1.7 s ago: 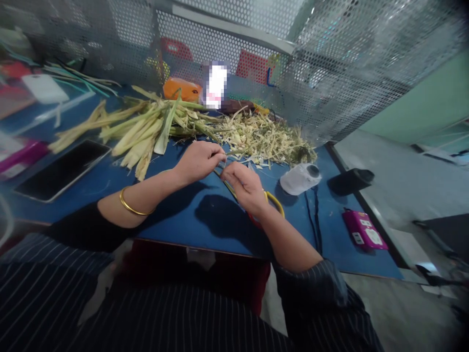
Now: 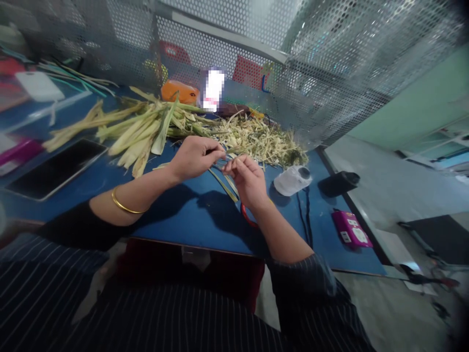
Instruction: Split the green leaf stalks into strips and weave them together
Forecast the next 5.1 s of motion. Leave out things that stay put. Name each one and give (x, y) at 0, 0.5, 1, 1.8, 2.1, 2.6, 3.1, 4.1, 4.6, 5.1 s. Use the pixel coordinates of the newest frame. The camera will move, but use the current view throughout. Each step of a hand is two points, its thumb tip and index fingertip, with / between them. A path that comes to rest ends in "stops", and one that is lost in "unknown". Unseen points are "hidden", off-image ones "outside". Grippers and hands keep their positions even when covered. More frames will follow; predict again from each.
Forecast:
bunch of green leaf strips: (192, 159) (193, 167) (193, 174) (194, 186) (196, 188) (201, 191) (202, 193) (190, 198) (194, 191) (189, 204)
left hand: (224, 154)/(223, 161) (222, 183)/(223, 191) (222, 162)/(222, 171) (224, 164)/(226, 166) (225, 164)/(228, 166) (223, 161)/(226, 161) (227, 164)/(230, 164) (225, 169)/(229, 170) (225, 161)/(221, 163) (218, 176)/(215, 178)
right hand: (239, 161)/(236, 169) (235, 164)/(237, 172) (235, 163)/(231, 173) (242, 159)/(237, 170) (239, 159)/(237, 168) (223, 169)/(222, 165) (221, 172)/(222, 175) (228, 167)/(230, 173) (228, 171)/(229, 176) (224, 171)/(222, 178)

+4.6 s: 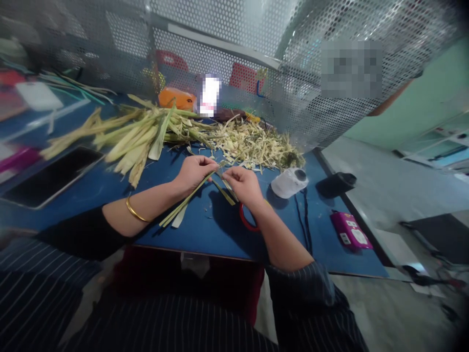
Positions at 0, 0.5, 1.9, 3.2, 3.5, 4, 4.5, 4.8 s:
bunch of green leaf strips: (191, 196) (185, 209) (195, 229) stops
left hand: (221, 166)/(217, 168) (214, 180)/(211, 183) (211, 191)/(211, 194) (214, 189)/(214, 193) (213, 188)/(210, 192) (214, 188)/(213, 186) (211, 188)/(211, 186) (207, 186)/(211, 186)
right hand: (224, 175)/(225, 180) (220, 176)/(219, 182) (214, 180)/(220, 187) (218, 181)/(220, 182) (213, 188)/(217, 191) (214, 193)/(219, 196) (217, 185)/(214, 180) (218, 187)/(213, 182)

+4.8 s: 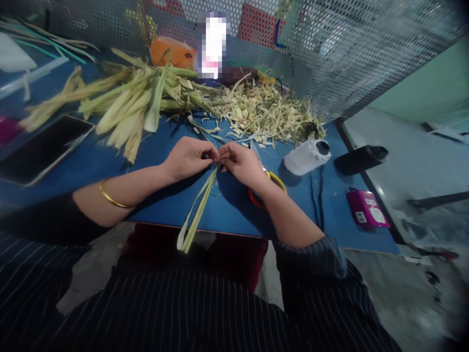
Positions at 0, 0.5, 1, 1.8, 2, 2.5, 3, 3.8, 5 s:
left hand: (212, 161)/(216, 161) (213, 155)/(218, 157) (216, 154)/(218, 156) (204, 147)/(203, 150) (206, 148)/(206, 149) (207, 155)/(208, 156) (212, 155)/(210, 158) (212, 163)/(215, 166) (217, 157)/(219, 163)
right hand: (224, 162)/(219, 157) (221, 161)/(217, 161) (223, 160)/(224, 163) (217, 169)/(220, 174) (214, 169)/(218, 175) (221, 167)/(222, 172) (218, 165)/(222, 168) (216, 155)/(219, 158) (226, 162)/(217, 157)

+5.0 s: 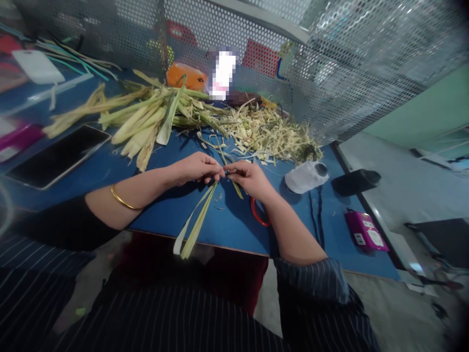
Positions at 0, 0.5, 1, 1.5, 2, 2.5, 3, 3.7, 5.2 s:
bunch of green leaf strips: (200, 213) (200, 216) (190, 204) (189, 201) (189, 202) (192, 203) (186, 201) (190, 200) (194, 197)
left hand: (224, 172)/(225, 177) (225, 174)/(224, 177) (225, 169)/(223, 170) (223, 168)/(221, 168) (224, 173)/(222, 171) (219, 171)/(222, 171) (216, 168)/(220, 164) (223, 167)/(222, 168) (209, 157)/(206, 161)
right hand: (231, 176)/(222, 171) (223, 176)/(221, 177) (226, 170)/(226, 173) (222, 177)/(222, 180) (229, 173)/(219, 164) (227, 173)/(219, 167) (227, 176)/(218, 163) (223, 171)/(222, 173) (231, 178)/(230, 181)

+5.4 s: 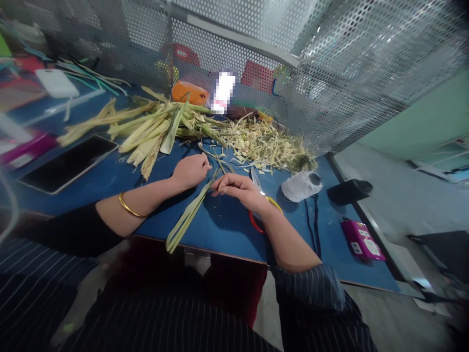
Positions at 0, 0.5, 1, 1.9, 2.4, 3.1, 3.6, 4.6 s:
bunch of green leaf strips: (192, 208) (195, 211) (196, 214) (189, 190) (187, 194) (180, 179) (192, 154) (196, 136)
red and yellow handled scissors: (262, 199) (262, 199) (262, 199) (262, 199) (262, 199) (259, 200) (282, 185) (238, 171)
left hand: (210, 165)/(206, 170) (219, 167)/(213, 173) (219, 169)/(217, 174) (221, 170)/(221, 171) (223, 170)/(219, 175) (218, 163)/(213, 166) (225, 131)/(223, 135) (215, 133)/(207, 143)
right hand: (222, 188)/(223, 192) (221, 184)/(223, 189) (222, 181)/(222, 179) (229, 171)/(227, 174) (220, 182)/(214, 185) (266, 215)/(268, 204) (275, 198)/(276, 180) (248, 157)/(214, 168)

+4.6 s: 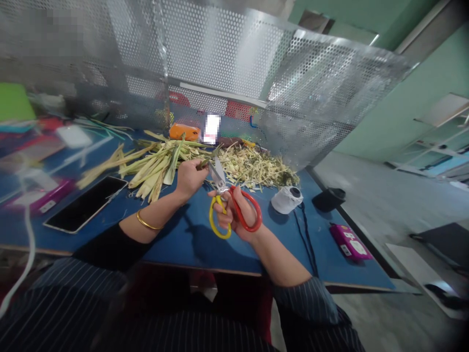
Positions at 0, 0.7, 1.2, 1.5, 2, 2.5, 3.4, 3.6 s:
bunch of green leaf strips: (195, 169) (192, 191) (200, 204) (201, 202) (210, 205) (251, 163) (213, 170) (212, 181)
red and yellow handled scissors: (228, 198) (253, 206) (253, 220) stops
left hand: (209, 166)/(204, 174) (218, 168)/(207, 171) (226, 180)/(220, 183) (219, 170)/(219, 178) (215, 174)/(223, 175) (225, 188)/(228, 183) (222, 181)/(223, 187) (219, 177)/(218, 182)
right hand: (237, 184)/(212, 194) (247, 206)/(257, 199) (234, 191)/(233, 194) (228, 174)/(228, 184) (223, 191)/(213, 187) (244, 173)/(243, 178) (228, 187)/(224, 189) (218, 200)/(211, 199)

